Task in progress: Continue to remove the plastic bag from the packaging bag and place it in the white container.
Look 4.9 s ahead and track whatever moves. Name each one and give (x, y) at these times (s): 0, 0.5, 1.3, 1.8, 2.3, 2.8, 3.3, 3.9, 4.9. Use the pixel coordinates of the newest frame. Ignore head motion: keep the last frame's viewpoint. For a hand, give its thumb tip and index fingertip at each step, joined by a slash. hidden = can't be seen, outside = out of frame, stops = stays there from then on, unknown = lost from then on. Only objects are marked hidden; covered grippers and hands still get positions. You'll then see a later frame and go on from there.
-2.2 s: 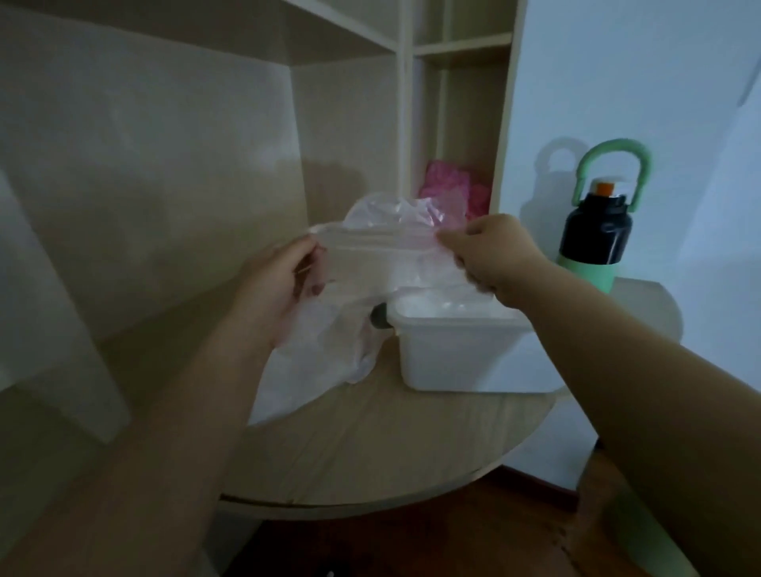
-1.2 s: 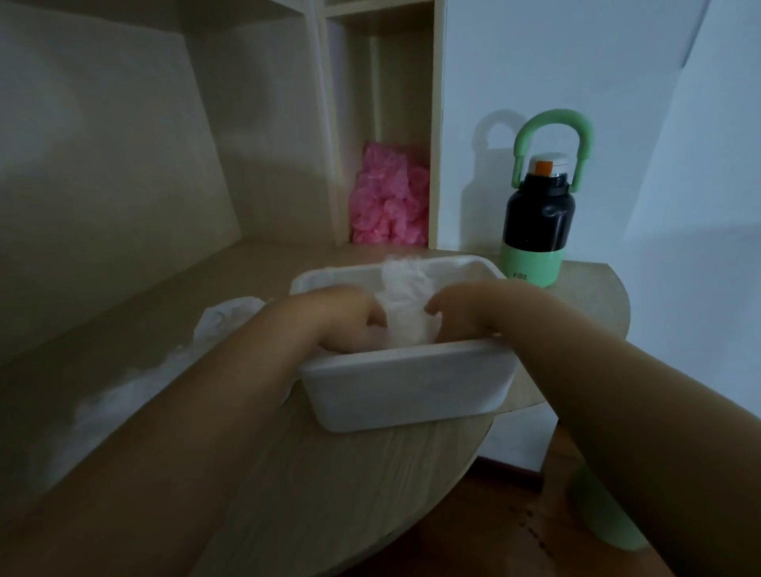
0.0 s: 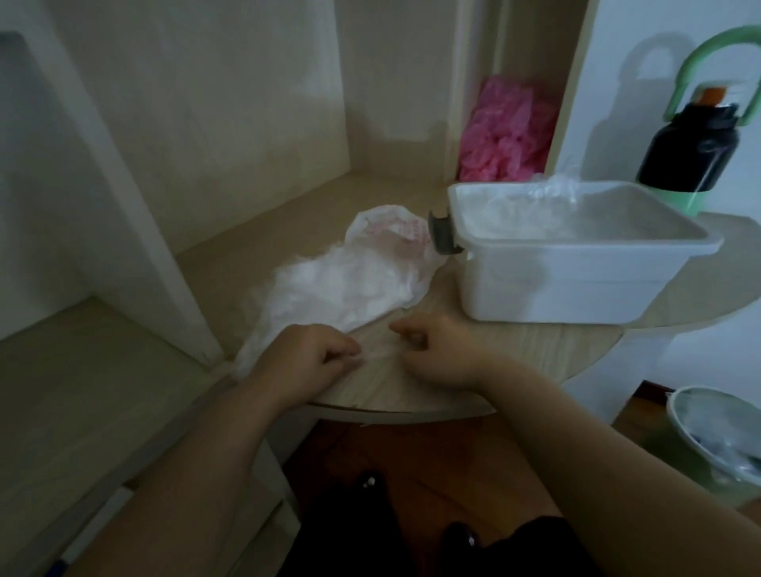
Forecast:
thin translucent plastic bag: hidden (395, 236) (545, 208) (550, 218) (557, 217) hidden hidden hidden hidden
left hand: (367, 358)/(364, 354) (384, 296)/(377, 282) (516, 128)/(525, 116) (537, 246)/(528, 221) (540, 225)/(524, 226) (368, 213)/(368, 205) (326, 294)/(310, 263) (334, 306)/(339, 311) (363, 302)/(324, 248)
right hand: (396, 350)/(387, 314) (424, 174)/(427, 209) (642, 180)/(642, 197) (577, 198)/(574, 176) (582, 196)/(582, 180) (434, 205)/(428, 198) (384, 304)/(382, 283) (387, 303)/(385, 287) (396, 303)/(399, 310)

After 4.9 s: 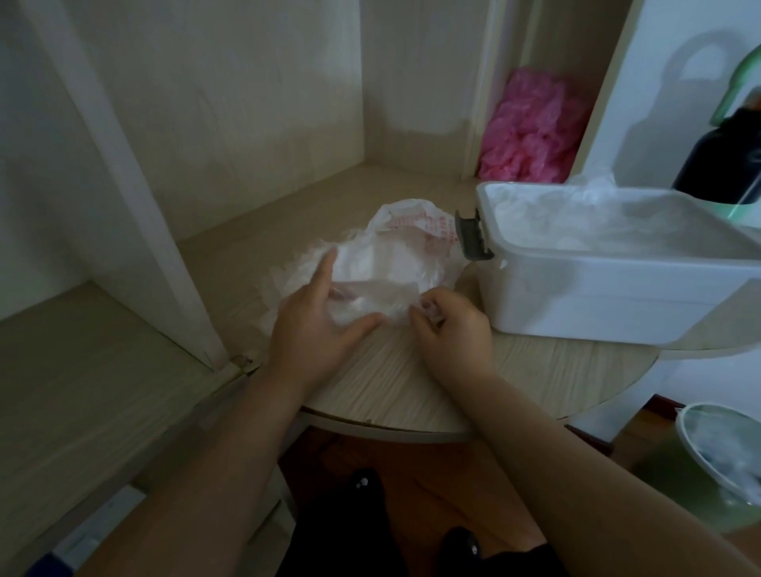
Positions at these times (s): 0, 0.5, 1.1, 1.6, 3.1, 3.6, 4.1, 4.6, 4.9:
thin translucent plastic bag: (378, 289) (374, 285) (385, 296) (377, 293) (622, 216) (583, 232) hidden hidden hidden
left hand: (381, 307)/(342, 246) (337, 283)/(336, 263) (394, 319)/(369, 259) (390, 318)/(347, 244) (587, 250)/(575, 225) (549, 259)/(534, 257) (454, 193)/(454, 188) (363, 289)/(341, 263) (350, 301)/(348, 296)
right hand: (415, 309)/(419, 316) (409, 300)/(412, 281) (407, 307)/(412, 311) (401, 304)/(404, 321) (721, 207)/(739, 183) (600, 268)/(602, 249) (526, 158)/(518, 160) (415, 301)/(418, 276) (416, 299)/(416, 282)

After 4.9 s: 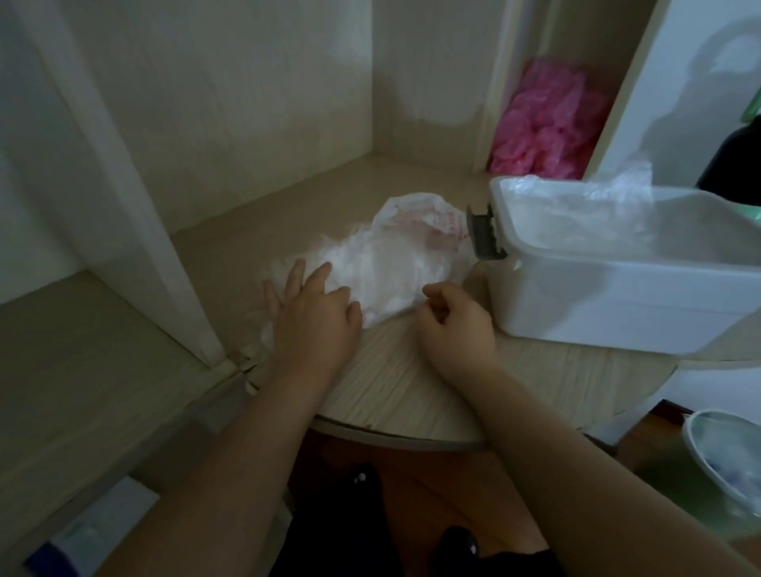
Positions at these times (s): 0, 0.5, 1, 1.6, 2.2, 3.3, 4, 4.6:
thin translucent plastic bag: hidden (388, 289) (376, 286) (557, 136) (615, 218) (604, 230) hidden hidden
left hand: (352, 298)/(350, 292) (398, 316)/(376, 257) (387, 300)/(376, 269) (465, 134)/(480, 137) (579, 152)/(593, 144) (581, 194)/(562, 209) (351, 291)/(338, 270) (357, 299)/(361, 297)
right hand: (421, 298)/(421, 280) (391, 319)/(410, 271) (388, 279)/(404, 307) (639, 144)/(655, 162) (675, 228)/(728, 222) (636, 183)/(621, 167) (407, 297)/(404, 268) (393, 304)/(409, 252)

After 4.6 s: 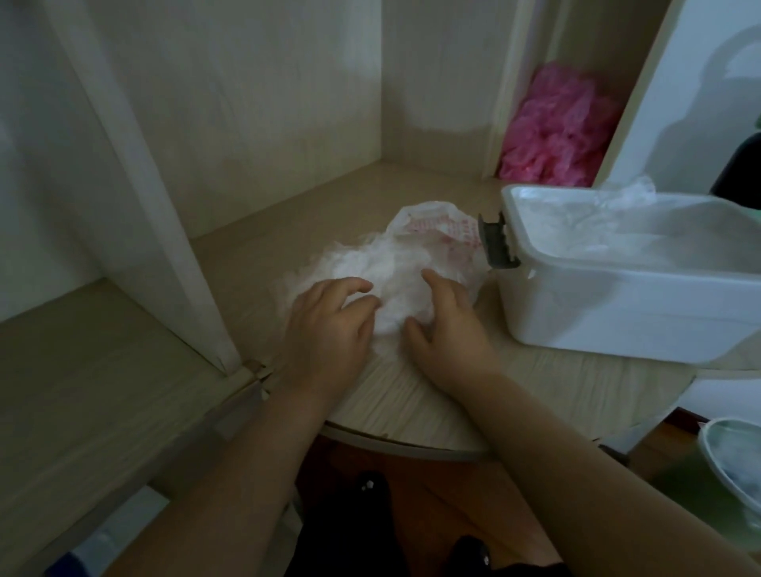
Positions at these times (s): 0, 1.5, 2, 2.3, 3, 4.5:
thin translucent plastic bag: (386, 292) (465, 196) (592, 254) (603, 231) (663, 232) hidden
left hand: (371, 308)/(375, 305) (440, 146)/(403, 140) (585, 178)/(596, 141) (554, 178)/(589, 163) (612, 263)/(589, 227) (387, 324)/(384, 291)
right hand: (407, 312)/(423, 260) (556, 134)/(540, 159) (638, 118)/(672, 145) (661, 128)/(698, 155) outside (420, 294)/(415, 250)

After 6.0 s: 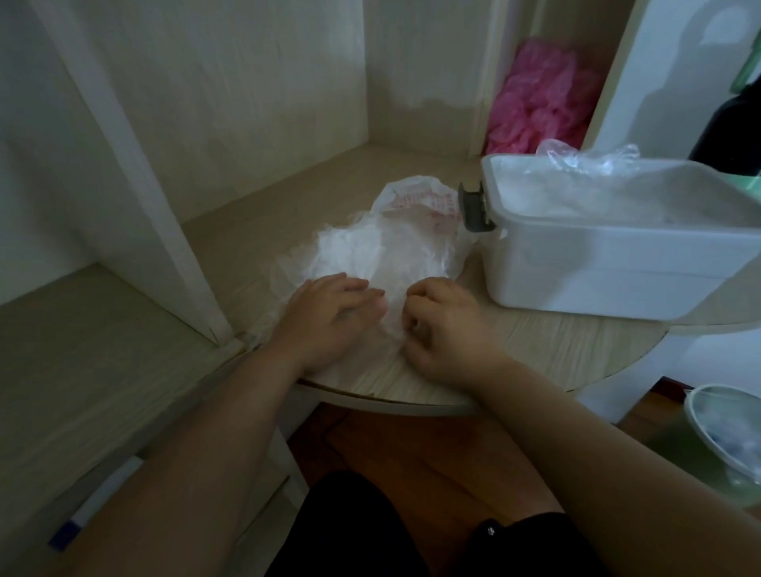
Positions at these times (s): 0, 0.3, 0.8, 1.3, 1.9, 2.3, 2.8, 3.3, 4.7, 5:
thin translucent plastic bag: (383, 297) (388, 286) (444, 194) (587, 162) (626, 207) (596, 200) (579, 210) hidden hidden hidden
thin translucent plastic bag: hidden hidden hidden hidden hidden hidden hidden hidden (377, 283) (391, 290)
left hand: (380, 296)/(386, 285) (352, 281)/(381, 286) (417, 177)/(416, 163) (547, 68)/(561, 72) (587, 208)/(574, 185) (554, 231)/(551, 209) (538, 233)/(520, 220) (448, 186)/(442, 181) (365, 294)/(316, 210) (385, 297)/(354, 225)
right hand: (405, 335)/(410, 331) (412, 301)/(423, 308) (517, 102)/(535, 92) (644, 62)/(653, 86) (703, 115)/(724, 111) (633, 235)/(605, 217) (622, 233)/(609, 211) (510, 151)/(493, 142) (392, 308)/(428, 233) (380, 273)/(387, 271)

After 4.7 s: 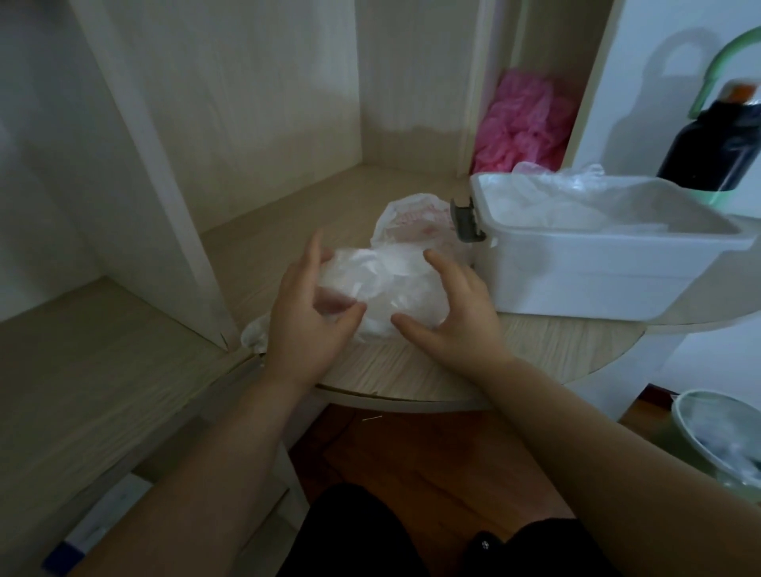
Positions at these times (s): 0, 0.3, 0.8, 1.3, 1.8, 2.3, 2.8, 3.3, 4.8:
thin translucent plastic bag: (378, 289) (392, 295) (454, 205) (562, 204) (575, 209) (568, 222) hidden hidden hidden
thin translucent plastic bag: hidden hidden hidden hidden hidden hidden hidden (379, 289) (407, 274)
left hand: (367, 300)/(322, 222) (386, 302)/(356, 237) (393, 232)/(402, 237) (500, 131)/(464, 118) (548, 242)/(548, 220) (539, 234)/(531, 224) (397, 227)/(398, 216) (365, 317)/(356, 297) (400, 307)/(396, 264)
right hand: (392, 311)/(424, 243) (382, 279)/(388, 278) (535, 110)/(528, 148) (684, 184)/(667, 185) (590, 205)/(590, 183) (601, 222)/(596, 211) (444, 185)/(431, 177) (402, 314)/(412, 272) (416, 220)/(423, 242)

